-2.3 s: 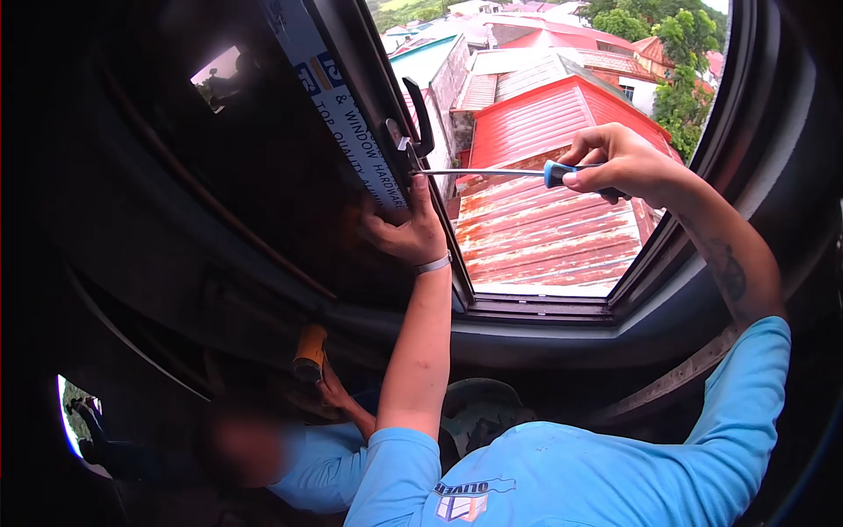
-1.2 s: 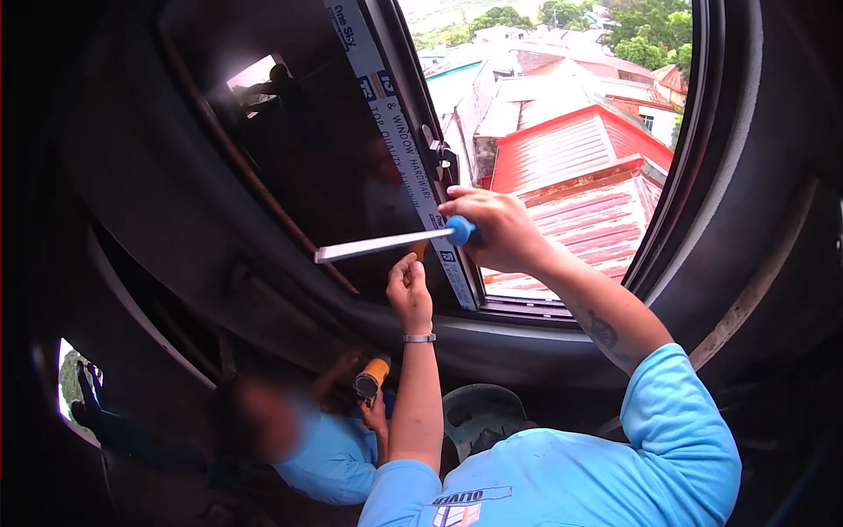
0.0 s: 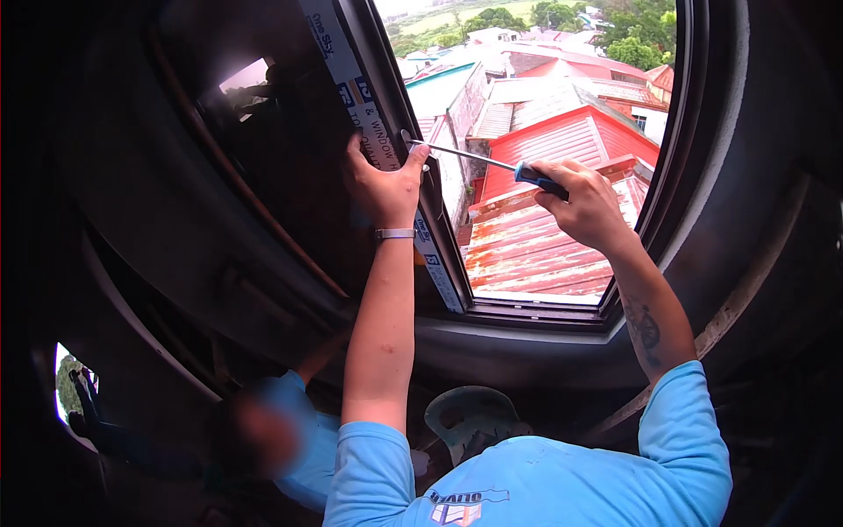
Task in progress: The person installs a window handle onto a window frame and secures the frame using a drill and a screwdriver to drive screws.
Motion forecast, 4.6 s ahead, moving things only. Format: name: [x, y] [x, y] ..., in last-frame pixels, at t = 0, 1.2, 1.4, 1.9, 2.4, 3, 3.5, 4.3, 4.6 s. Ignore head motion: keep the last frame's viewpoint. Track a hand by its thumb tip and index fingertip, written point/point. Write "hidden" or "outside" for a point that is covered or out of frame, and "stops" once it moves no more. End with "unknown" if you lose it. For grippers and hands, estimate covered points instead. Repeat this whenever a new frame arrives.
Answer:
blue-handled screwdriver: [498, 163] [522, 124] [572, 98] [481, 163] [448, 164] [577, 179] [604, 208] [623, 216] [565, 227]
black-framed sliding glass panel without a handle: hidden hidden hidden [348, 171] [339, 188] [451, 206] [503, 179] [504, 177] [440, 174]
left hand: [421, 146]/[365, 135] [450, 211]/[422, 202] [446, 216]/[435, 211] [409, 123]/[399, 125] [397, 151]/[400, 124] [402, 152]/[402, 135] [403, 156]/[403, 136] [404, 158]/[405, 137] [403, 163]/[407, 136]
right hand: [544, 195]/[537, 163] [558, 142]/[559, 119] [578, 138]/[583, 135] [455, 200]/[464, 190] [430, 200]/[436, 186] [540, 195]/[549, 191] [596, 219]/[605, 224] [592, 218]/[609, 229] [544, 226]/[554, 232]

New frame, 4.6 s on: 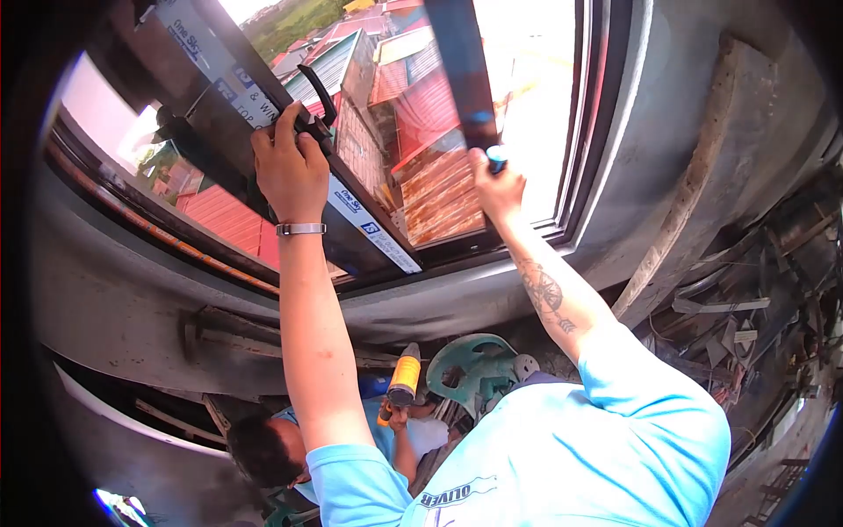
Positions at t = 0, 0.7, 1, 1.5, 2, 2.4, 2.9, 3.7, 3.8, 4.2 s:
blue-handled screwdriver: [499, 145] [509, 238] [518, 210] [510, 203] [520, 216] [552, 264] [559, 274] [564, 298] stops
black-framed sliding glass panel without a handle: [349, 138] [333, 240] [333, 240] [333, 240] [333, 240] hidden hidden hidden hidden hidden
left hand: [302, 134]/[297, 104] [374, 149]/[332, 125] [357, 157]/[334, 141] [353, 156]/[341, 140] [446, 242]/[439, 239] [447, 251]/[435, 260] [446, 252]/[439, 256] stops
right hand: [476, 151]/[489, 154] [506, 254]/[514, 253] [507, 230]/[510, 229] [504, 216]/[506, 212] [514, 230]/[516, 225] [545, 279]/[547, 273] [553, 291]/[555, 285] [559, 318]/[563, 308] [560, 321]/[565, 311] [562, 324]/[567, 315]

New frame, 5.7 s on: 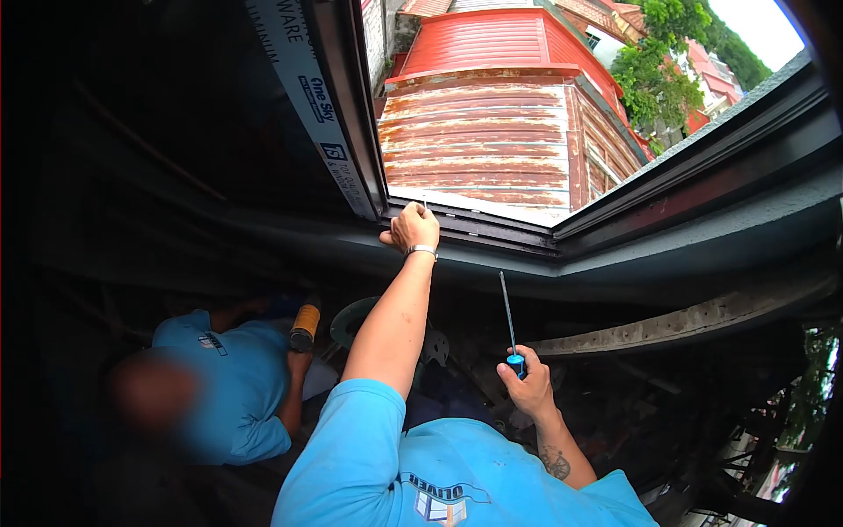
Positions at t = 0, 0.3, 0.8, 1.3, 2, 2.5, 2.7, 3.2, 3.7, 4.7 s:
blue-handled screwdriver: [512, 343] [516, 341] [543, 345] [494, 318] [384, 400] [333, 394] [313, 406] [329, 428] [351, 388] [345, 374]
black-framed sliding glass panel without a handle: hidden hidden hidden hidden hidden hidden hidden [239, 85] [385, 83] [445, 84]
small silver screw: [425, 202] [409, 214] [377, 238] [340, 267] [275, 353] hidden hidden hidden hidden hidden
left hand: [428, 212]/[426, 215] [442, 201]/[433, 182] [450, 187]/[456, 188] [333, 273]/[341, 270] [265, 352]/[273, 355] [343, 390]/[357, 390] [308, 396]/[322, 396] [320, 416]/[333, 417] [353, 375]/[362, 380] [350, 361]/[356, 370]
right hand: [502, 367]/[514, 350] [505, 368]/[517, 352] [530, 363]/[540, 351] [487, 350]/[497, 332] [393, 432]/[397, 406] [363, 437]/[356, 411] [384, 203]/[384, 185] [382, 40]/[336, 75] [589, 102]/[546, 88] [570, 173]/[619, 167]

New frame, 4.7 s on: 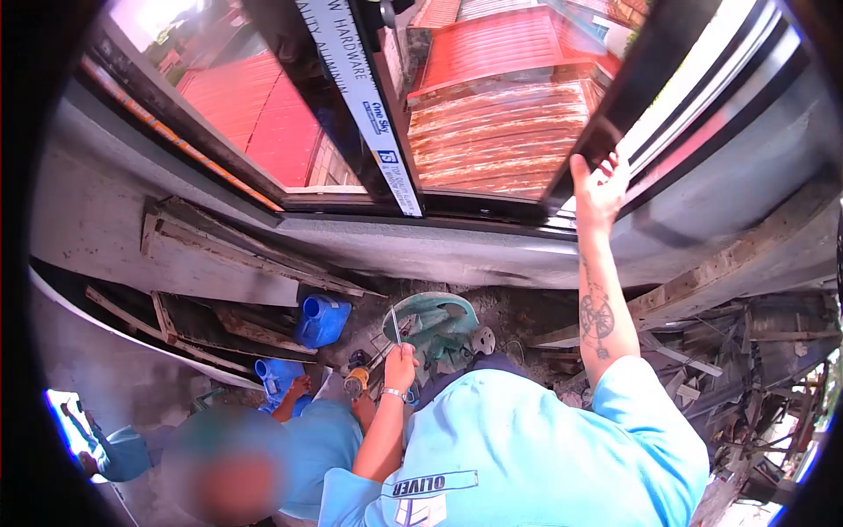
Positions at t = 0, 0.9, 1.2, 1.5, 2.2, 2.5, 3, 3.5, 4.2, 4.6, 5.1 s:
blue-handled screwdriver: [402, 356] [403, 357] [405, 345] [404, 328] [362, 181] [377, 104] [392, 243] [407, 377] [395, 396] stops
black window handle: outside outside outside outside outside outside outside [404, 24] [410, 34] stops
black-framed sliding glass panel without a handle: [468, 99] [410, 93] [471, 62] [521, 43] [529, 4] outside outside stops
left hand: [406, 344]/[411, 352] [410, 349]/[414, 355] [414, 340]/[417, 345] [413, 332]/[415, 338] [408, 170]/[365, 162] [399, 92]/[370, 99] [421, 245]/[401, 257] [423, 383]/[411, 391] [411, 403]/[399, 408] stops
right hand: [575, 157]/[615, 147] [519, 139]/[526, 131] [588, 152]/[603, 160] [614, 147]/[621, 156] [625, 152]/[629, 159] [622, 157]/[628, 162] [495, 22]/outside [430, 103]/[394, 71] [436, 156]/[411, 84] [446, 155]/[415, 80] [365, 116]/[385, 67]

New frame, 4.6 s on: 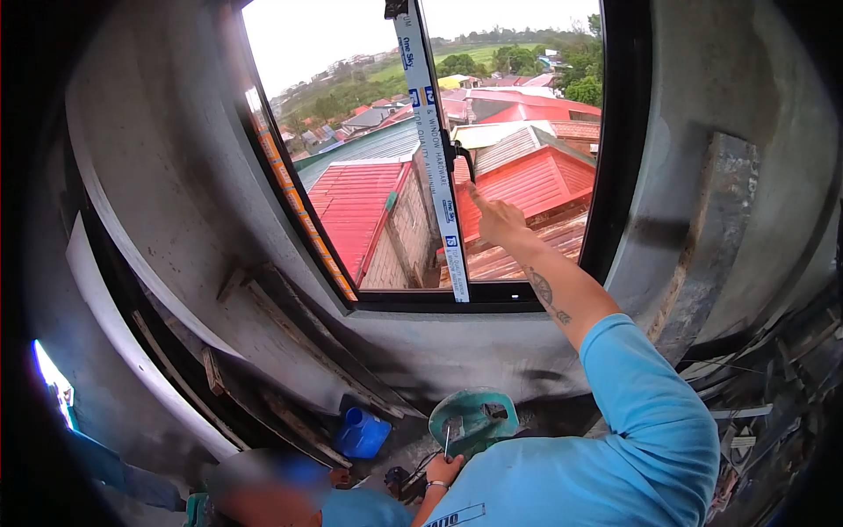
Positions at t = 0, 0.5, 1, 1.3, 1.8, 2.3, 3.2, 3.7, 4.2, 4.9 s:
blue-handled screwdriver: [447, 451] [444, 456] hidden hidden hidden [454, 443] [451, 408] [424, 459] [440, 467] [463, 477]
printed protective tape strip: [433, 152] [433, 152] [433, 152] [433, 152] [433, 152] [526, 349] [433, 352] [425, 423] [448, 427] [473, 423]
left hand: [462, 456]/[449, 465] [460, 460]/[448, 469] [455, 447]/[446, 456] [452, 443]/[444, 453] [454, 445]/[450, 456] [465, 416]/[457, 430] [447, 385]/[452, 389] [417, 422]/[427, 430] [444, 432]/[439, 440] [446, 447]/[440, 451]
right hand: [488, 219]/[471, 184] [450, 199]/[457, 179] [434, 195]/[459, 176] [436, 197]/[459, 177] [400, 9]/outside [583, 424]/[587, 423] [433, 335]/[427, 332] [442, 430]/[427, 421] [462, 426]/[463, 422] [498, 414]/[498, 413]

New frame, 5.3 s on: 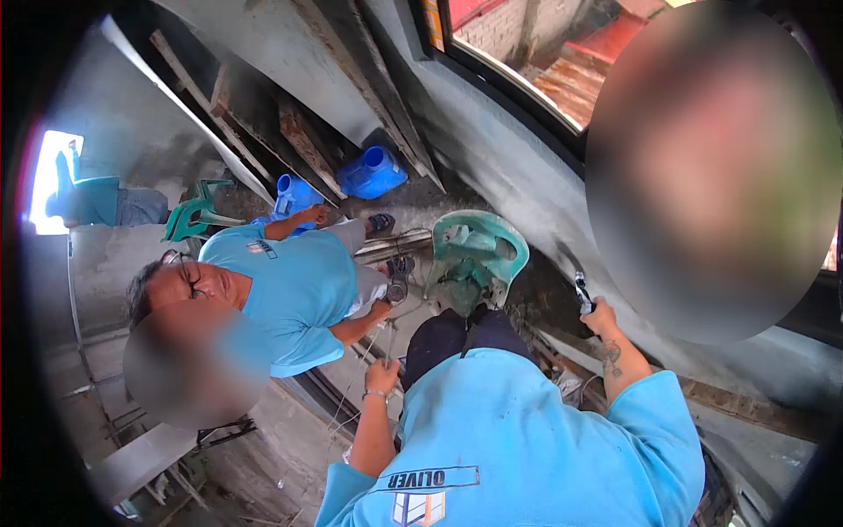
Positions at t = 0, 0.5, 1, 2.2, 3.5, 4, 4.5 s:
blue-handled screwdriver: [386, 366] [383, 356] [366, 361] [411, 360] [424, 307] [421, 295] [488, 241]
left hand: [397, 359]/[389, 364] [388, 352]/[393, 354] [337, 362]/[342, 357] [396, 388]/[394, 380] [375, 309]/[378, 306] [371, 300]/[374, 297] [403, 370]/[403, 369]
right hand: [584, 312]/[591, 300] [462, 327]/[467, 309] [402, 369]/[400, 359] [431, 348]/[414, 335] [456, 321]/[449, 297] [443, 304]/[442, 283] [514, 248]/[508, 253]

